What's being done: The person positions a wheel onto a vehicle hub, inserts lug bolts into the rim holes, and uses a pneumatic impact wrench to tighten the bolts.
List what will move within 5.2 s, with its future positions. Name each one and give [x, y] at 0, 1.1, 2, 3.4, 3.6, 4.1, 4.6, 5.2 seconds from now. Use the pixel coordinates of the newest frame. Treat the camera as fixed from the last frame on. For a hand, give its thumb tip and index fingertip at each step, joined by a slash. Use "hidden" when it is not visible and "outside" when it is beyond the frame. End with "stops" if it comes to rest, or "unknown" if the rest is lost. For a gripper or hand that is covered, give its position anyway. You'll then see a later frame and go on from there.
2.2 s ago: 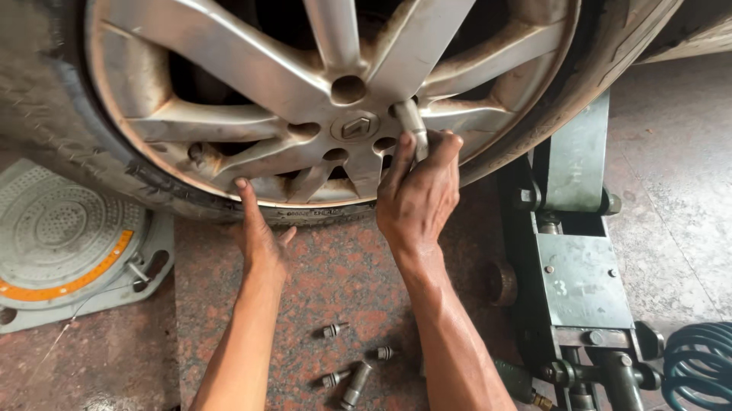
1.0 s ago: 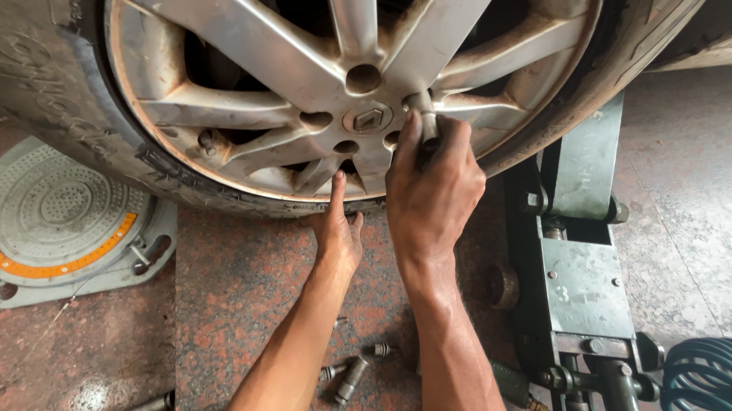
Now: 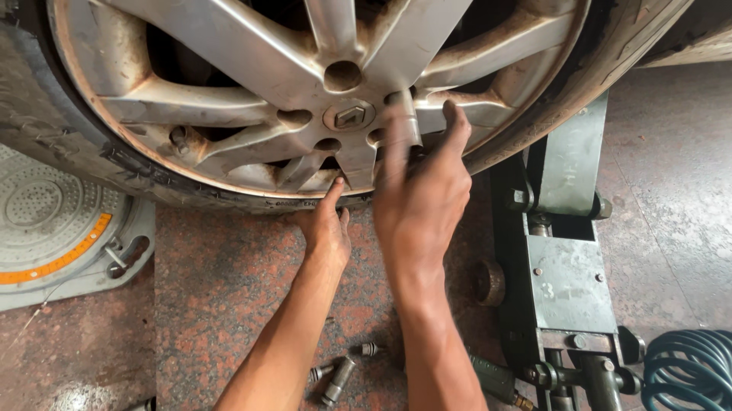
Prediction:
silver deep socket: [404, 119] [396, 114] [391, 124] [398, 127] [395, 124] [393, 125] [390, 126] [387, 115]
left hand: [345, 185]/[306, 192] [362, 181]/[324, 192] [382, 178]/[339, 198] [370, 179]/[300, 215] [368, 176]/[301, 215] [364, 182]/[306, 215] [370, 181]/[339, 209] [370, 180]/[334, 213]
right hand: [410, 117]/[417, 124] [419, 99]/[386, 132] [385, 115]/[400, 129] [420, 119]/[403, 144] [382, 126]/[401, 141] [382, 118]/[401, 127] [379, 112]/[403, 128] [396, 114]/[376, 140]

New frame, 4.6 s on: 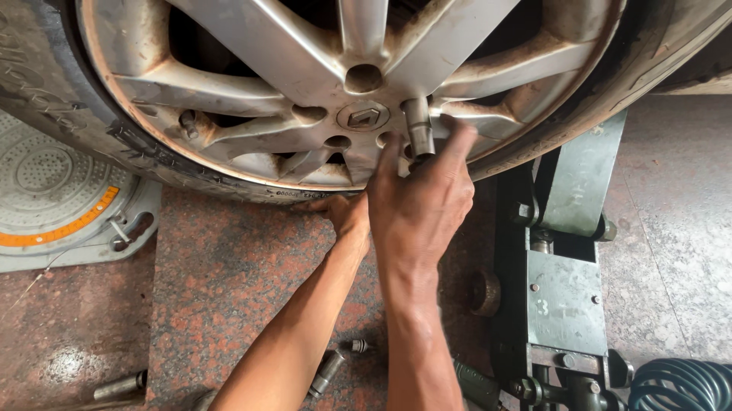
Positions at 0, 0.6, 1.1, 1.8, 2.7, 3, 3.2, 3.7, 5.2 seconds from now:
silver deep socket: [419, 127] [416, 115] [415, 118] [413, 123] [417, 118] [413, 120] [407, 113] [411, 117] [415, 123]
left hand: [385, 177]/[350, 202] [385, 177]/[345, 206] [385, 176]/[331, 206] [378, 176]/[318, 207] [381, 170]/[309, 202] [380, 172]/[311, 204] [379, 169]/[310, 202] [378, 169]/[307, 201] [378, 182]/[340, 193]
right hand: [410, 113]/[429, 130] [426, 115]/[401, 139] [439, 107]/[401, 134] [411, 119]/[424, 132] [433, 110]/[416, 132] [442, 102]/[403, 130] [431, 110]/[410, 130] [434, 104]/[401, 129] [444, 121]/[412, 143]

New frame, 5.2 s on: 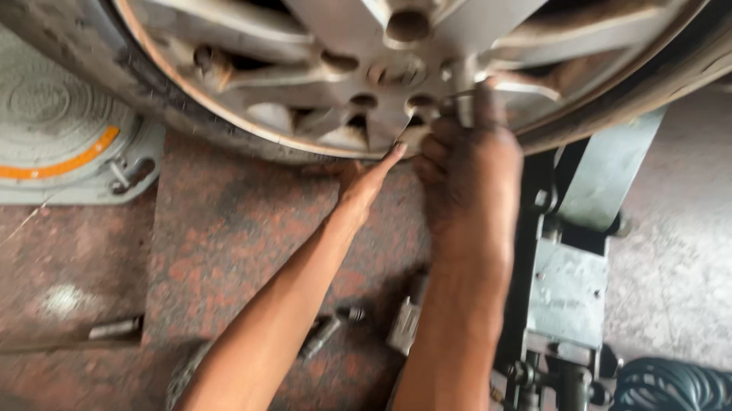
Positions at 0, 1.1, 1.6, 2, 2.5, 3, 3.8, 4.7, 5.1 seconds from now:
silver deep socket: [463, 91] [393, 178] [385, 167] [372, 161] [355, 117] [348, 119] stops
steel lug bolt: [352, 313] [340, 159] [339, 132] [343, 113] hidden hidden hidden hidden hidden
left hand: [397, 158]/[354, 166] [338, 156]/[353, 146] [361, 144]/[375, 141] [361, 131]/[378, 132] [334, 108]/[357, 131] [342, 115]/[344, 136] [346, 114]/[341, 140] [344, 110]/[371, 135] [360, 113]/[357, 132]
right hand: [496, 93]/[456, 113] [393, 198]/[406, 173] [397, 189]/[398, 178] [367, 181]/[378, 176] [342, 122]/[359, 128] [368, 121]/[335, 137] [347, 136]/[356, 142] [365, 134]/[342, 137] [336, 142]/[358, 140]

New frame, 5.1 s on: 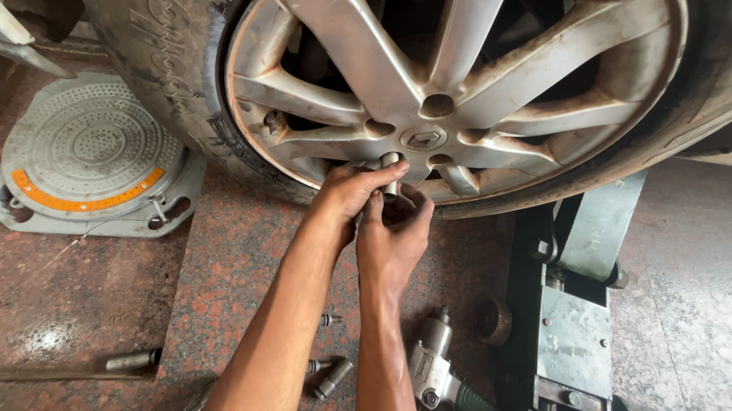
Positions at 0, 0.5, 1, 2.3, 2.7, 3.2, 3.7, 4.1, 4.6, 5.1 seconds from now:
left hand: [400, 171]/[392, 184] [397, 169]/[399, 188] [389, 169]/[403, 189] [408, 170]/[395, 187] [390, 167]/[409, 180] [404, 171]/[394, 191] [412, 170]/[397, 183] [380, 163]/[403, 177] [404, 162]/[411, 173] [396, 167]/[382, 182]
right hand: [383, 194]/[398, 193] [405, 193]/[387, 194] [415, 190]/[383, 193] [410, 181]/[384, 175] [396, 180]/[398, 191] [411, 185]/[376, 182] [414, 183]/[386, 171] [384, 181]/[383, 196] [413, 178]/[400, 181] [403, 178]/[376, 172]

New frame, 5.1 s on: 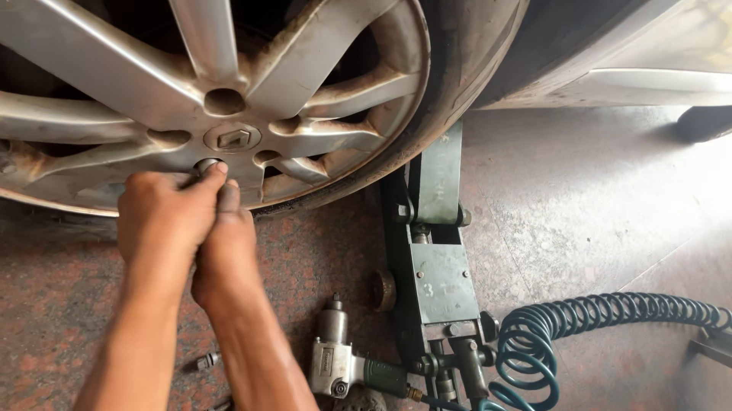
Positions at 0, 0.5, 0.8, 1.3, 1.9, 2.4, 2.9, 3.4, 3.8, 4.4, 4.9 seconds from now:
silver deep socket: [207, 170] [204, 174] [210, 175] [270, 210] [254, 241] [252, 230] [301, 201] [279, 175] stops
steel lug bolt: [208, 361] [208, 361] [208, 361] [208, 361] [210, 311] [197, 225] [252, 172] hidden hidden hidden hidden
left hand: [219, 173]/[211, 194] [198, 174]/[218, 180] [215, 170]/[221, 180] [213, 258]/[195, 268] [220, 295]/[218, 298] [199, 212]/[211, 209] [279, 184]/[291, 180] [266, 164]/[291, 174] [266, 163]/[273, 196] [269, 167]/[285, 192] [267, 168]/[295, 188]
right hand: [233, 184]/[201, 184] [211, 177]/[207, 194] [232, 177]/[202, 184] [275, 237]/[285, 223] [259, 251]/[265, 226] [263, 248]/[268, 225] [307, 218]/[314, 209] [269, 185]/[288, 176] [300, 167]/[269, 185] [302, 181]/[272, 195] [287, 185]/[279, 191]

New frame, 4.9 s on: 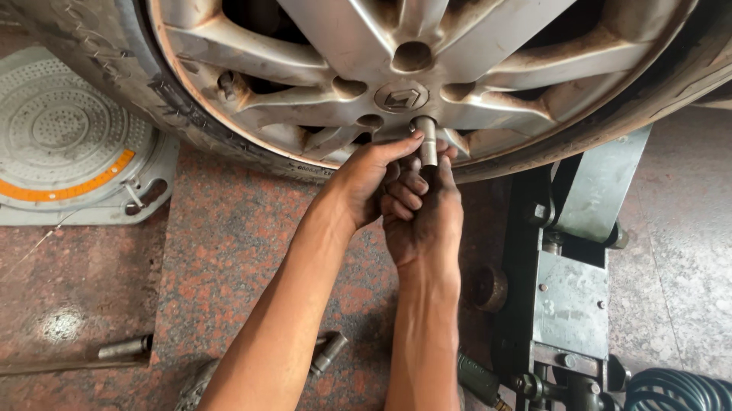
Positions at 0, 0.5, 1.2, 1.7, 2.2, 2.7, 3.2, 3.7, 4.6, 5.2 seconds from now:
silver deep socket: [427, 142] [423, 141] [419, 145] [424, 139] [408, 141] [410, 152] [408, 151] [415, 151] [407, 172] [376, 182]
steel lug bolt: [319, 340] [319, 340] [319, 340] [319, 340] hidden hidden hidden hidden hidden [319, 180]
left hand: [415, 135]/[435, 161] [412, 131]/[440, 152] [419, 134]/[430, 158] [414, 134]/[433, 147] [400, 135]/[412, 152] [409, 136]/[400, 137] [400, 142]/[411, 148] [408, 147]/[422, 151] [316, 339]/[315, 333] [313, 176]/[322, 166]
right hand: [428, 156]/[416, 161] [435, 154]/[398, 161] [445, 159]/[403, 172] [433, 150]/[395, 167] [415, 151]/[408, 159] [413, 166]/[432, 149] [439, 164]/[402, 186] [500, 184]/[484, 179] [409, 186]/[397, 190] [373, 201]/[383, 183]

